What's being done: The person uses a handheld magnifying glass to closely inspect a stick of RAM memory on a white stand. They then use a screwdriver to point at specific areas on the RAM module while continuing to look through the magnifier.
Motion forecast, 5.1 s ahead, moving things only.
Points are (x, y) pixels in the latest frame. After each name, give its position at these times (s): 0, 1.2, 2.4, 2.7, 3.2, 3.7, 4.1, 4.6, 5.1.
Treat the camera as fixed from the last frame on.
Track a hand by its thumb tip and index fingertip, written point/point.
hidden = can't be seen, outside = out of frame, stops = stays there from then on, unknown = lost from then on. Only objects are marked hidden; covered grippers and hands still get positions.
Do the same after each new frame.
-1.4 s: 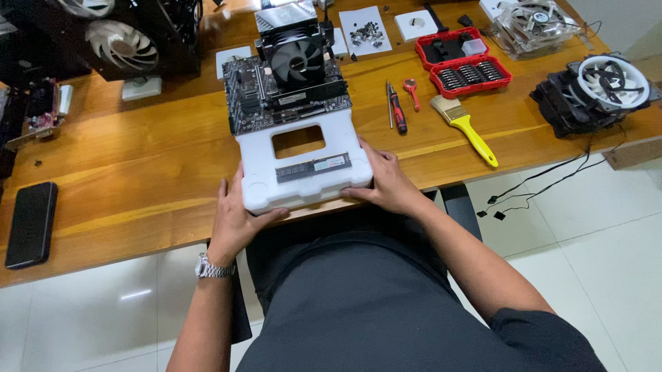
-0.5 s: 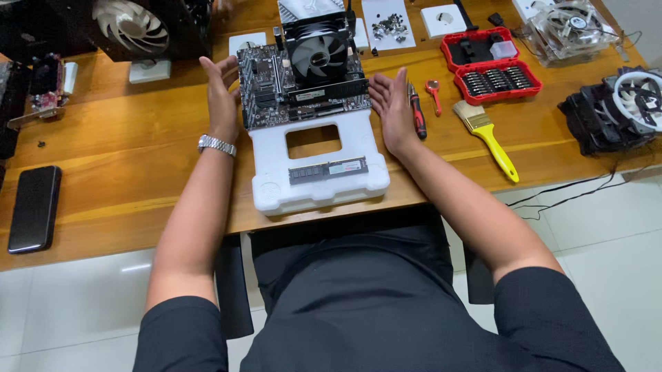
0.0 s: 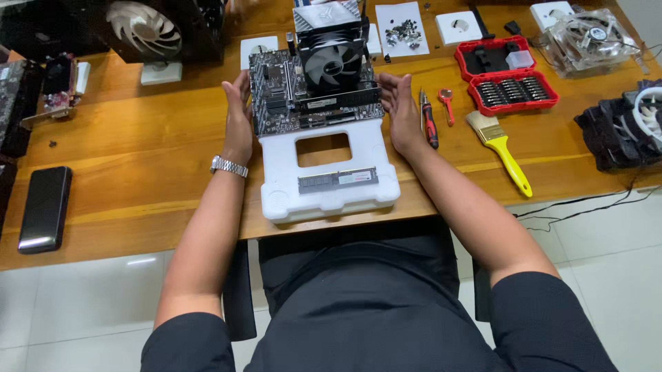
red magnifier tweezers: (448, 104) (448, 104) (446, 101) (449, 82) (387, 62) (342, 97) (343, 97) (350, 91) (349, 94)
left hand: (223, 85)/(245, 69) (232, 92)/(245, 75) (231, 83)/(249, 67) (224, 87)/(235, 63) (317, 96)/(318, 90) (336, 116)/(333, 108) (338, 118)/(336, 108) (340, 116)/(345, 114) (343, 126)/(343, 113)
right hand: (410, 79)/(380, 71) (396, 85)/(371, 81) (447, 113)/(453, 118) (452, 95)/(455, 100) (372, 84)/(380, 75) (339, 110)/(342, 105) (342, 112)/(342, 107) (343, 101)/(346, 100) (347, 104)/(347, 107)

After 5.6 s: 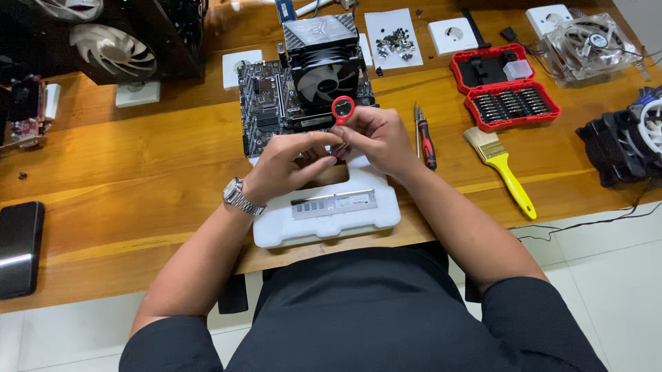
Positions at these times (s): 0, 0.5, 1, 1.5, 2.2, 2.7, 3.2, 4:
red magnifier tweezers: (340, 122) (342, 120) (337, 139) (336, 139) (344, 136) (342, 135) (346, 137) (352, 132)
left hand: (333, 159)/(340, 140) (334, 150)/(337, 138) (332, 145)/(330, 129) (329, 149)/(329, 134) (328, 152)/(330, 140) stops
right hand: (336, 129)/(335, 132) (338, 121)/(337, 117) (332, 131)/(332, 127) (330, 133)/(329, 128) (338, 135)/(334, 131) (332, 142)/(334, 127) (334, 140)/(334, 131) (336, 142)/(333, 139)

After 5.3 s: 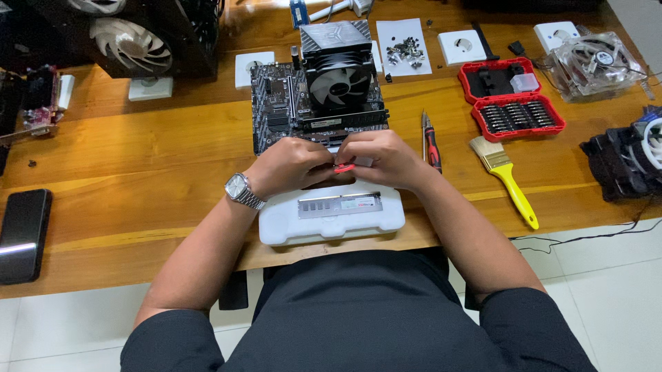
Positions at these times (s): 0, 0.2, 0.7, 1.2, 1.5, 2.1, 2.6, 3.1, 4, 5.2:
red magnifier tweezers: (341, 168) (339, 171) (340, 179) (341, 179) (340, 178) (343, 184) (339, 176) (336, 180) (343, 178) (335, 151)
left hand: (332, 172)/(331, 165) (331, 171)/(331, 165) (326, 170)/(331, 166) (327, 173)/(331, 167) (327, 174)/(332, 170) (327, 176)/(333, 173) (332, 175)/(335, 170) (326, 172)/(330, 170) (335, 173)/(335, 173) (322, 149)/(331, 148)
right hand: (341, 170)/(341, 167) (341, 173)/(336, 167) (343, 183)/(333, 177) (345, 193)/(331, 174) (342, 178)/(331, 171) (340, 178)/(332, 177) (337, 172)/(331, 171) (339, 184)/(328, 176) (344, 175)/(329, 172) (348, 145)/(340, 141)

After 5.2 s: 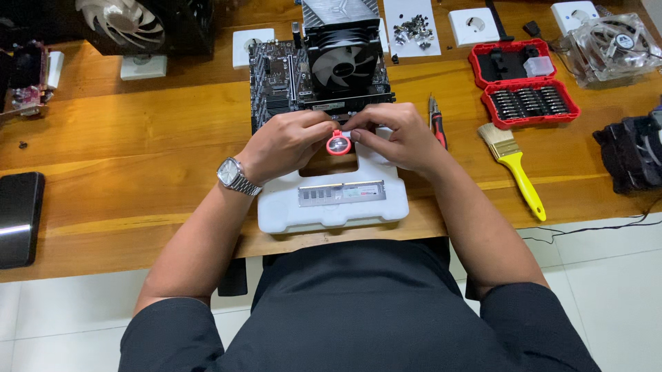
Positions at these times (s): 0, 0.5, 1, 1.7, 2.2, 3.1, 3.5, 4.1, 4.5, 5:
red magnifier tweezers: (337, 137) (340, 140) (335, 151) (347, 174) (343, 170) (343, 170) (344, 166) (384, 125) (392, 122) (438, 135)
left hand: (324, 135)/(333, 134) (326, 137)/(334, 137) (328, 145)/(335, 141) (342, 166)/(343, 161) (343, 162)/(342, 160) (342, 161)/(349, 159) (350, 163)/(353, 157) (334, 133)/(347, 136) (332, 160)/(335, 164) (283, 186)/(278, 165)
right hand: (351, 131)/(343, 127) (351, 134)/(343, 130) (354, 134)/(348, 131) (359, 133)/(355, 131) (360, 136)/(355, 134) (356, 149)/(351, 143) (359, 158)/(354, 153) (387, 147)/(382, 138) (385, 151)/(380, 134) (435, 162)/(429, 147)

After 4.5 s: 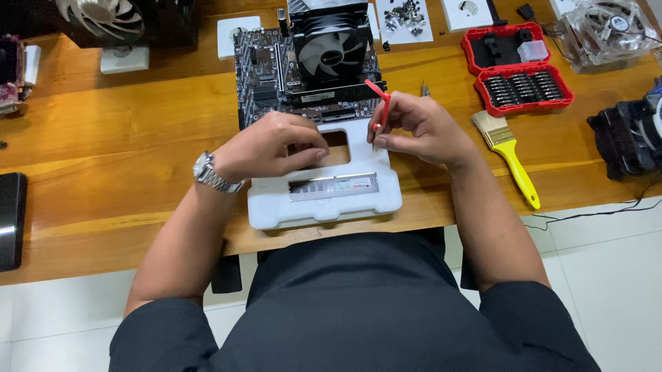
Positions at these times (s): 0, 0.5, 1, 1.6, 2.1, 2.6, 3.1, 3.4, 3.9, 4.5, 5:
red magnifier tweezers: (383, 112) (430, 124) (417, 134) (408, 147) (381, 112) (333, 145) (340, 141) (337, 145) (339, 144) (330, 157) (329, 163)
left hand: (322, 152)/(325, 156) (273, 180)/(266, 158) (290, 178)/(282, 160) (286, 190)/(275, 172) (299, 152)/(296, 145) (316, 148)/(311, 141) (314, 134)/(312, 129) (309, 129)/(308, 126) (301, 123)/(301, 118) (307, 135)/(309, 132) (314, 154)/(320, 153)
right hand: (376, 141)/(371, 124) (427, 151)/(421, 136) (417, 161)/(408, 144) (407, 177)/(398, 160) (367, 143)/(363, 129) (325, 152)/(315, 145) (330, 146)/(321, 136) (330, 147)/(322, 136) (332, 148)/(326, 135) (329, 149)/(323, 143) (330, 154)/(324, 150)

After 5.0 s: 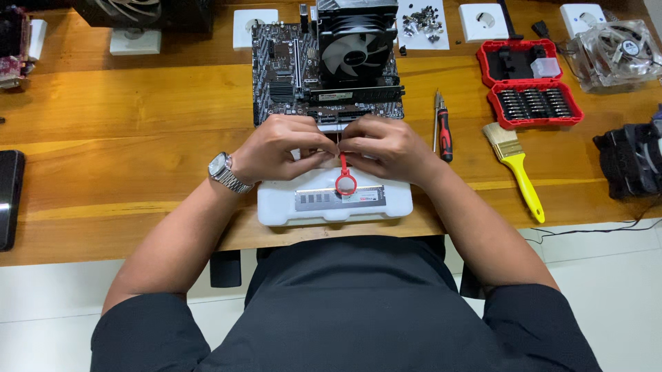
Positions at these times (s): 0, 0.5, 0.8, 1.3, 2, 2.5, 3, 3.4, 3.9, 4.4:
red magnifier tweezers: (343, 165) (344, 166) (352, 162) (401, 115) (436, 55) (419, 55) (418, 51) (420, 49) (415, 46) (414, 49)
left hand: (329, 155)/(335, 154) (323, 132)/(323, 128) (321, 133)/(321, 133) (307, 125)/(286, 104) (219, 48)/(241, 35) (217, 43)/(244, 24) (222, 27)/(245, 13) (226, 20)/(248, 8) (230, 19)/(243, 5) (231, 23)/(247, 12)
right hand: (344, 157)/(340, 152) (343, 158)/(341, 156) (347, 154)/(343, 151) (389, 110)/(385, 115) (437, 46)/(429, 61) (424, 43)/(416, 55) (421, 40)/(414, 53) (423, 36)/(417, 49) (419, 33)/(417, 48) (417, 32)/(407, 36)

